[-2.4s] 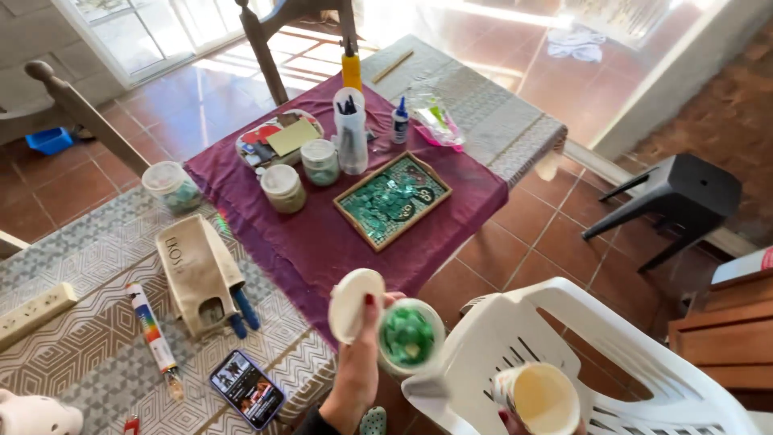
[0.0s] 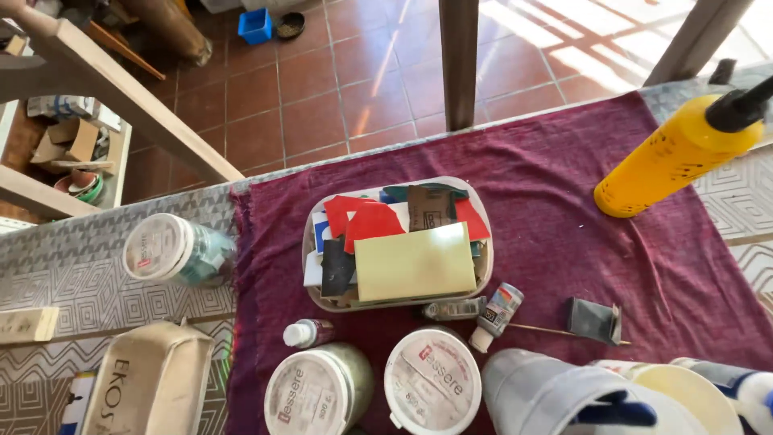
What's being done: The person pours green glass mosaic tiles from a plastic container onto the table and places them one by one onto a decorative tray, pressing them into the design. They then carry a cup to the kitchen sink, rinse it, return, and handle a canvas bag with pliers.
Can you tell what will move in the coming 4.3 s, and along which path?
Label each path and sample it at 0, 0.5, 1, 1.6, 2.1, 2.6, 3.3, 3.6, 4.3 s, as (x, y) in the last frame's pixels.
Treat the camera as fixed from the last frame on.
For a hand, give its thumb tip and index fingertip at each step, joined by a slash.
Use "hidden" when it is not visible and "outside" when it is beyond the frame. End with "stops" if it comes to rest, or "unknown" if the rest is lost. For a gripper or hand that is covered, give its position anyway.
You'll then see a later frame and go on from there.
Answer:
beige EKOS canvas bag: (147, 381) (147, 381) (147, 381) outside outside outside outside outside outside

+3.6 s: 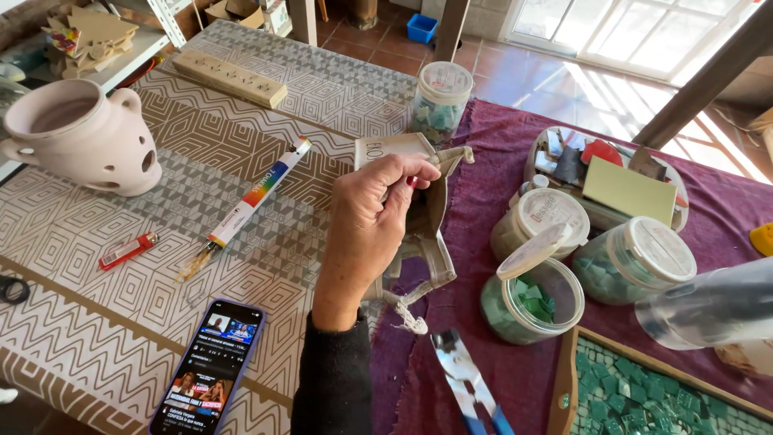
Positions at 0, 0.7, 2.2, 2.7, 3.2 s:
beige EKOS canvas bag: (411, 211) (411, 212) (416, 238) (403, 248) (412, 250)
blue-handled pliers: (456, 367) (460, 390) (460, 390) (460, 390) hidden
left hand: (413, 174)/(439, 179) (433, 221)/(469, 190) (426, 186)/(439, 159) (408, 166)/(409, 145) (427, 187)/(431, 162)

